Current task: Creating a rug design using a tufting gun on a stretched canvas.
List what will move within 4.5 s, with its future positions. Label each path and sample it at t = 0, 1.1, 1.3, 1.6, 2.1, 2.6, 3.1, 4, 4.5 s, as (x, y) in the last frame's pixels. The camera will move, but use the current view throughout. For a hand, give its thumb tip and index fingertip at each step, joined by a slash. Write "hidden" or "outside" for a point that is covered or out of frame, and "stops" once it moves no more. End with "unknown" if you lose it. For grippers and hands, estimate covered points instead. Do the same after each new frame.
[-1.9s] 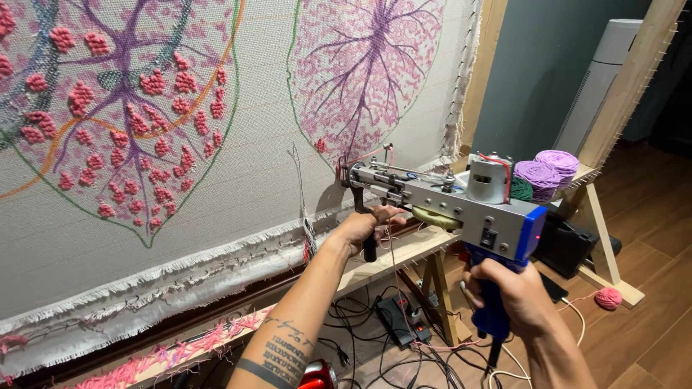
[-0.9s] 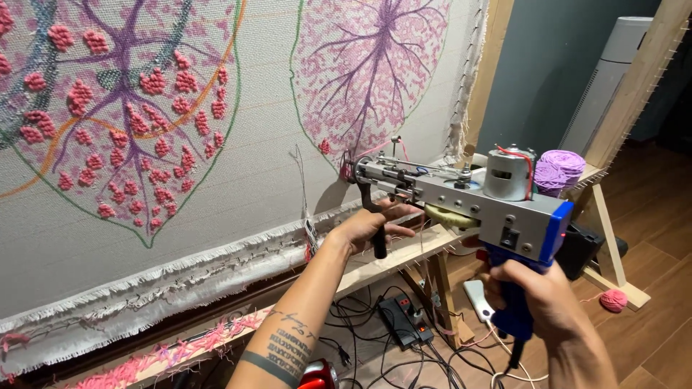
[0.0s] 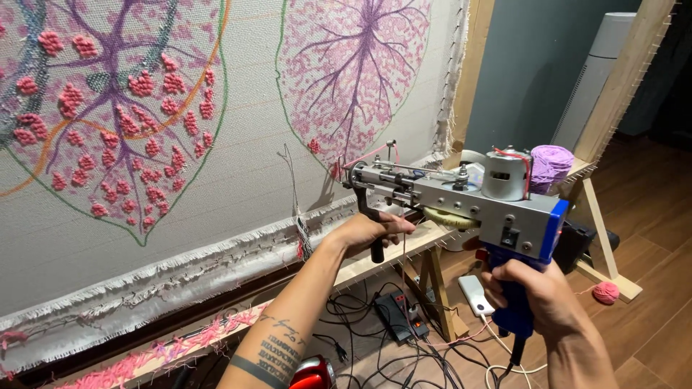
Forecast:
silver and blue tufting gun: (474, 207) (437, 202) (438, 200) (440, 197) (473, 204) (511, 201) (470, 205) (439, 198) (469, 200)
pink yarn strand: (404, 238) (383, 235) (389, 149) (391, 145) (413, 226) (422, 227) (407, 235) (381, 230) (399, 144)
left hand: (405, 227)/(413, 230) (380, 201)/(388, 205) (381, 199)/(387, 203) (382, 194)/(391, 198) (404, 202)/(407, 205) (427, 207)/(433, 212) (408, 215)/(415, 215) (383, 200)/(390, 202) (399, 200)/(403, 192)
right hand: (498, 271)/(491, 268) (444, 258)/(428, 248) (445, 254)/(431, 246) (449, 252)/(431, 243) (495, 267)/(489, 263) (540, 268)/(521, 253) (496, 269)/(491, 264) (446, 255)/(429, 244) (489, 262)/(482, 255)

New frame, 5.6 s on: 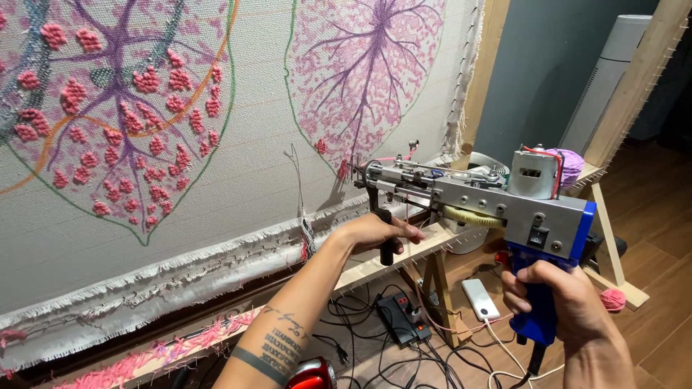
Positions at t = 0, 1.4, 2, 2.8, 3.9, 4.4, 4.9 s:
silver and blue tufting gun: (497, 206) (509, 213) (498, 212) (449, 206) (506, 206) (519, 204) (529, 198)
pink yarn strand: (409, 221) (418, 238) (411, 239) (400, 153) (400, 144) (411, 134) (412, 125)
left hand: (416, 232)/(423, 239) (424, 212)/(434, 219) (418, 210)/(426, 219) (385, 201)/(386, 206) (367, 174)/(384, 185) (348, 166)/(358, 167) (380, 195)/(381, 202)
right hand: (527, 272)/(511, 261) (540, 281)/(512, 264) (525, 279)/(505, 266) (453, 265)/(433, 256) (529, 275)/(518, 261) (542, 277)/(531, 261) (555, 277)/(532, 257)

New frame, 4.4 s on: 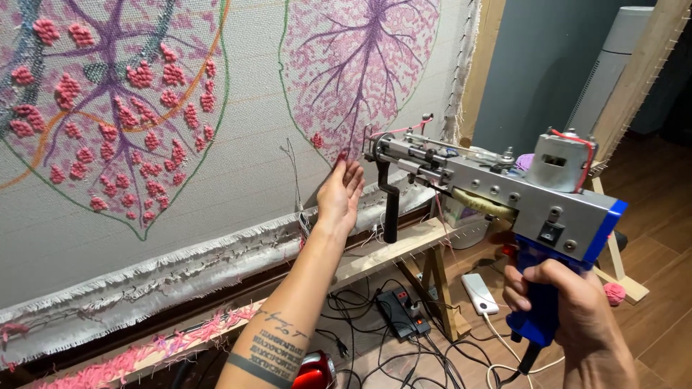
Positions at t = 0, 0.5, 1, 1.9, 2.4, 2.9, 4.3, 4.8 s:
silver and blue tufting gun: (508, 198) (518, 192) (520, 193) (505, 222) (498, 239) (507, 246) (524, 233) (524, 232)
pink yarn strand: (400, 130) (400, 120) (401, 123) (380, 158) (380, 168) (380, 170) (396, 164) (397, 165)
left hand: (340, 163)/(350, 164) (372, 191)/(374, 198) (340, 160)/(344, 161) (412, 228)/(414, 219) (426, 229)/(431, 217) (425, 231)/(426, 237) (429, 219)/(440, 226) (431, 228)/(436, 232)
right hand: (532, 270)/(521, 255) (544, 271)/(521, 251) (548, 276)/(522, 249) (541, 294)/(515, 266) (532, 312)/(512, 279) (543, 322)/(524, 285) (568, 302)/(531, 275) (565, 304)/(529, 277)

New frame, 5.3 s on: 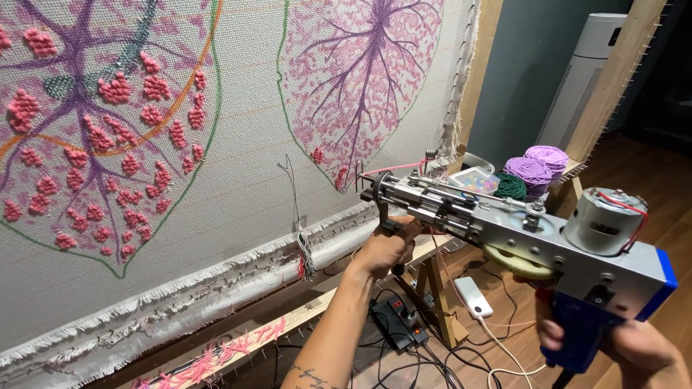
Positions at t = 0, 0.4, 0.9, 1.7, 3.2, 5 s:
silver and blue tufting gun: (532, 244) (527, 244) (524, 278) (532, 261) (539, 241) (521, 216)
pink yarn strand: (395, 168) (393, 161) (507, 123) (516, 159) (417, 158) (513, 53)
left hand: (423, 227)/(428, 233) (418, 218)/(414, 232) (424, 230)/(421, 237) (423, 228)/(424, 234) (432, 225)/(427, 217) (393, 212)/(398, 215)
right hand: (609, 335)/(569, 304) (507, 219)/(494, 216) (546, 96)/(529, 108) (581, 147)/(568, 160) (452, 161)/(438, 166) outside

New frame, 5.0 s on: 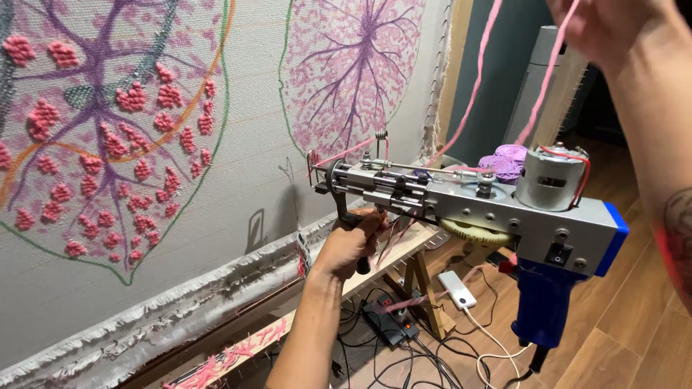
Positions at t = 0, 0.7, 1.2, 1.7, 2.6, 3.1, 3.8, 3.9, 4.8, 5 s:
silver and blue tufting gun: (495, 215) (485, 174) (481, 187) (487, 195) (485, 200) (485, 199) (490, 197) (489, 197) (487, 229) (479, 235)
pink yarn strand: (479, 70) (335, 148) (337, 149) (342, 151) (341, 154) (343, 155) (348, 158) (346, 158) (353, 165) (351, 164)
left hand: (379, 217)/(384, 220) (376, 202)/(385, 217) (372, 207)/(381, 220) (376, 208)/(386, 220) (377, 214)/(389, 218) (374, 219)/(390, 214) (393, 221)/(391, 207) (393, 220)/(386, 204) (375, 220)/(390, 226) (372, 222)/(385, 229)
right hand: (554, 6)/(548, 8) (587, 224)/(513, 218) (505, 230)/(496, 224) (504, 234)/(494, 230) (505, 240)/(487, 231) (503, 240)/(482, 239) (506, 236)/(497, 237) (505, 236)/(498, 237) (519, 218)/(475, 227) (547, 200)/(514, 207)

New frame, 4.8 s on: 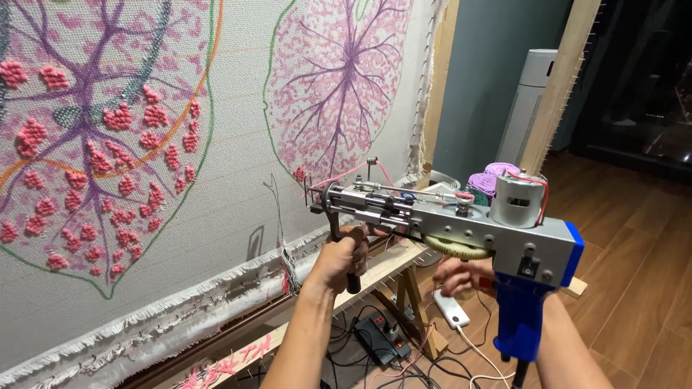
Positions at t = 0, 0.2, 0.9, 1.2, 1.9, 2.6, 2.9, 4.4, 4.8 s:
silver and blue tufting gun: (474, 234) (466, 241) (468, 214) (460, 199) (471, 207) (478, 211) (479, 210) (422, 224) (421, 220)
pink yarn strand: (344, 175) (342, 175) (331, 173) (320, 173) (335, 177) (341, 179) (368, 161) (366, 263) (361, 251)
left hand: (366, 228)/(381, 233) (364, 230)/(376, 236) (360, 229)/(363, 221) (354, 225)/(354, 214) (368, 241)/(380, 226) (373, 251)/(393, 238) (388, 231)/(390, 233) (336, 222)/(337, 245) (334, 219)/(334, 243)
right hand: (504, 223)/(463, 233) (529, 205)/(499, 213) (509, 217)/(481, 220) (504, 245)/(485, 241) (499, 242)/(482, 240) (510, 251)/(488, 248) (515, 262)/(494, 249) (439, 269)/(437, 272) (435, 265)/(436, 268)

